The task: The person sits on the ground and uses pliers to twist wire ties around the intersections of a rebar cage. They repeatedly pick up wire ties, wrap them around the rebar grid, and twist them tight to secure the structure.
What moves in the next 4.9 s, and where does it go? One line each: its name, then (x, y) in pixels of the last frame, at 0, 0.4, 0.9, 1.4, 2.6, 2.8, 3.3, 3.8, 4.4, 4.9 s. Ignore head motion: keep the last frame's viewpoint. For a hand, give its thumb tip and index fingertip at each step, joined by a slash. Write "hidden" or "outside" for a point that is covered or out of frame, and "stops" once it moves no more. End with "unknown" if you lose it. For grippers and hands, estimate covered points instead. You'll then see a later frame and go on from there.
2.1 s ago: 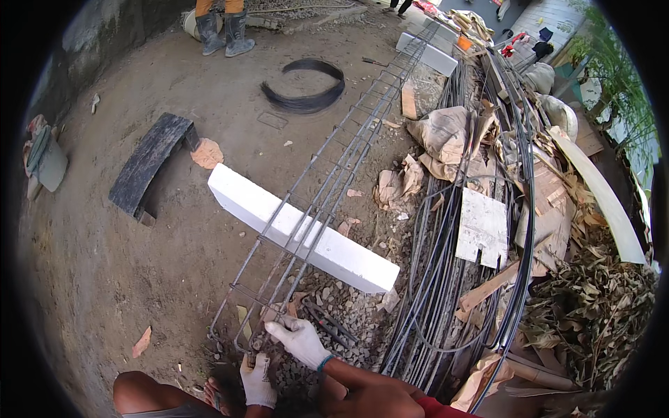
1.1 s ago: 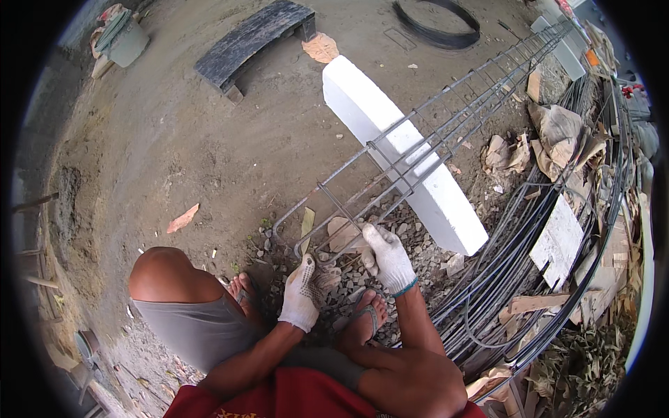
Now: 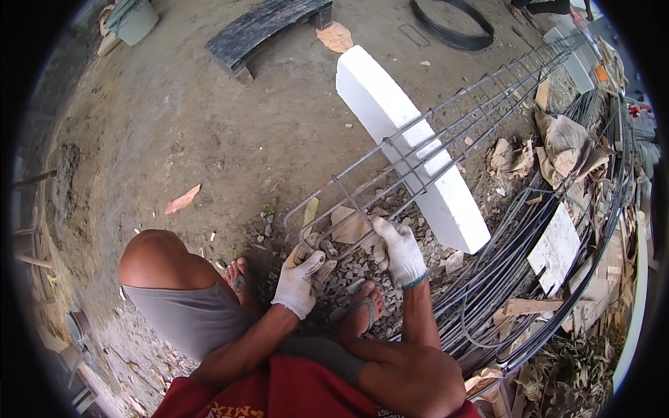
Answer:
left hand: (317, 253)/(318, 243) (324, 253)/(330, 251) (316, 249)/(331, 251) (312, 246)/(327, 247) (318, 248)/(326, 249) (317, 247)/(324, 252) (315, 246)/(320, 250) (317, 248)/(322, 248) (272, 222)/(301, 211) (276, 221)/(308, 213)
right hand: (378, 219)/(374, 239) (380, 218)/(372, 240) (374, 233)/(372, 231) (378, 230)/(374, 229) stops

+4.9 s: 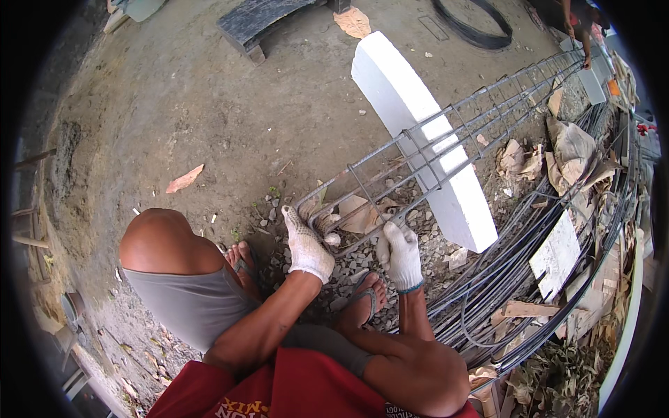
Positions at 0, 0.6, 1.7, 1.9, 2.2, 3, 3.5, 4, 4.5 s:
left hand: (283, 206)/(316, 199) (284, 202)/(315, 195) (282, 199)/(315, 192) (274, 214)/(301, 204) (287, 214)/(314, 209) (287, 209)/(317, 199) (286, 209)/(317, 206) (286, 208)/(313, 200) (278, 215)/(308, 208)
right hand: (390, 224)/(379, 232) (385, 224)/(375, 231) (388, 219)/(380, 224) (389, 218)/(383, 224) (389, 219)/(382, 221) (392, 219)/(383, 225) (391, 219)/(385, 232) (383, 222)/(378, 218) (380, 225)/(376, 222)

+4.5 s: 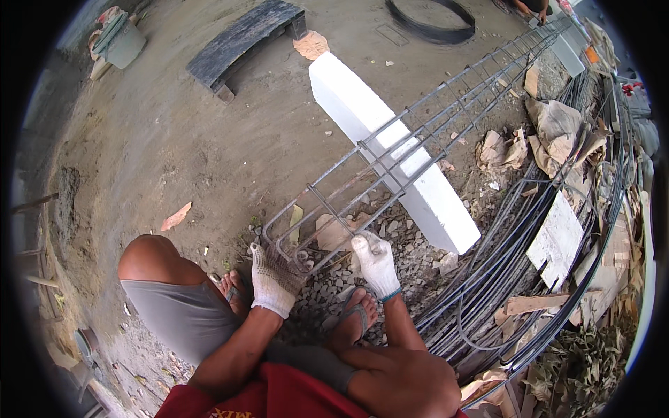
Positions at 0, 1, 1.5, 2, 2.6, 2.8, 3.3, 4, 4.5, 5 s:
left hand: (254, 243)/(282, 234) (298, 269)/(285, 249) (294, 270)/(283, 247) (296, 269)/(288, 249) (296, 268)/(289, 247) (297, 268)/(289, 248) (301, 283)/(287, 262) (335, 242)/(331, 233) (340, 242)/(333, 233) (346, 241)/(342, 240)
right hand: (352, 241)/(349, 238) (357, 236)/(352, 240) (355, 239)/(350, 243) (356, 238)/(352, 241) (356, 235)/(349, 240) (356, 237)/(350, 243) (352, 235)/(348, 242) (348, 234)/(343, 233) (359, 220)/(352, 221) (362, 220)/(355, 220)

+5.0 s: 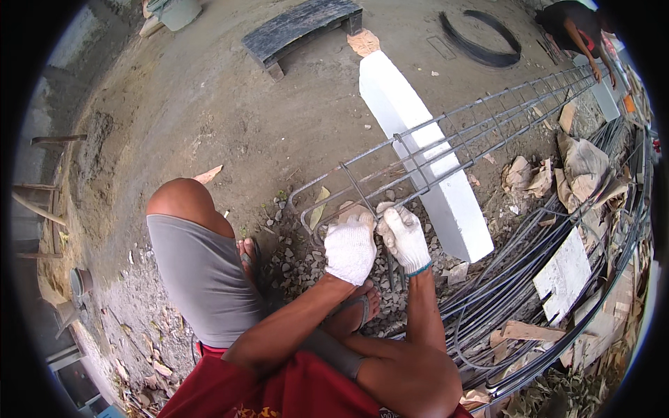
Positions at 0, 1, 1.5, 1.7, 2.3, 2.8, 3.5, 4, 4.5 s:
thin wire tie: hidden (455, 223) (450, 223) (383, 214) (379, 220) (399, 216) (366, 208) (370, 212) (374, 216)
right hand: (389, 211)/(381, 211) (432, 233)/(417, 229) (436, 232)/(437, 226) (388, 231)/(390, 216) (377, 228)/(378, 217) (426, 220)/(426, 216) (382, 200)/(383, 195) (380, 217)/(378, 220) (382, 223)/(376, 223)

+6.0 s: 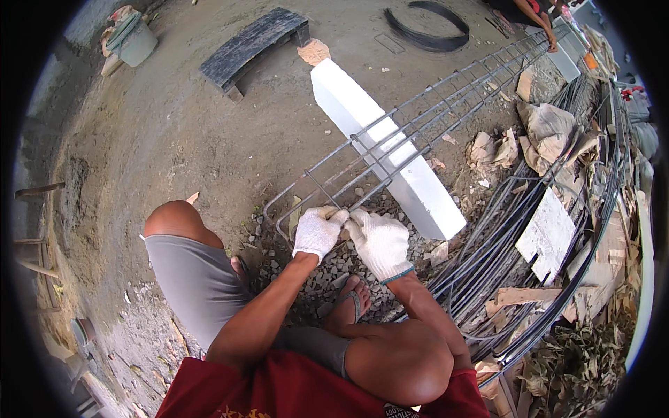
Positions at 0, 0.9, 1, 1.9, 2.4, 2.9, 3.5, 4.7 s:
thin wire tie: (348, 214) (340, 212) (341, 212) (332, 208) (335, 204) (347, 214) (348, 215) (354, 217)
right hand: (354, 224)/(359, 222) (330, 235)/(334, 233) (327, 235)/(332, 233) (340, 206)/(342, 202) (331, 197)/(350, 220) (354, 219)/(359, 219) (356, 221)/(353, 225) (363, 219)/(360, 220)

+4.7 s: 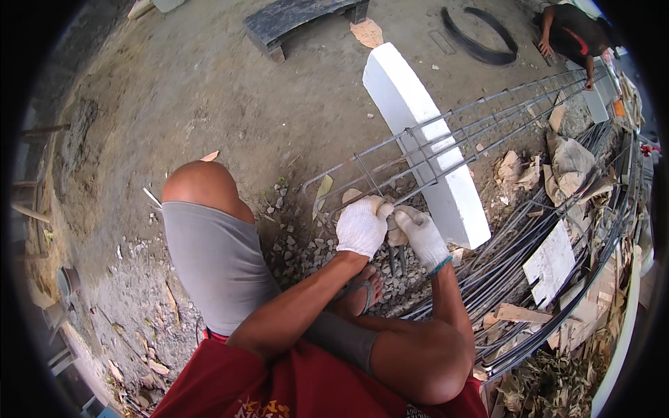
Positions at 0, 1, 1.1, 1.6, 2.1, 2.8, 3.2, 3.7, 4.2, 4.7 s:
long-handled pliers: (397, 256) (397, 256) (397, 256) (397, 256) (397, 256) (441, 263) (426, 245) (414, 242) (417, 237) (416, 235)
left hand: (388, 205)/(382, 206) (320, 225)/(326, 232) stops
right hand: (397, 212)/(391, 212) (387, 204)/(390, 217) (388, 204)/(392, 218) (392, 213)/(386, 214) (384, 258)/(404, 242) (431, 287)/(437, 270) (426, 281)/(439, 241) (419, 280)/(435, 240) (419, 274)/(432, 236) (423, 272)/(428, 234)

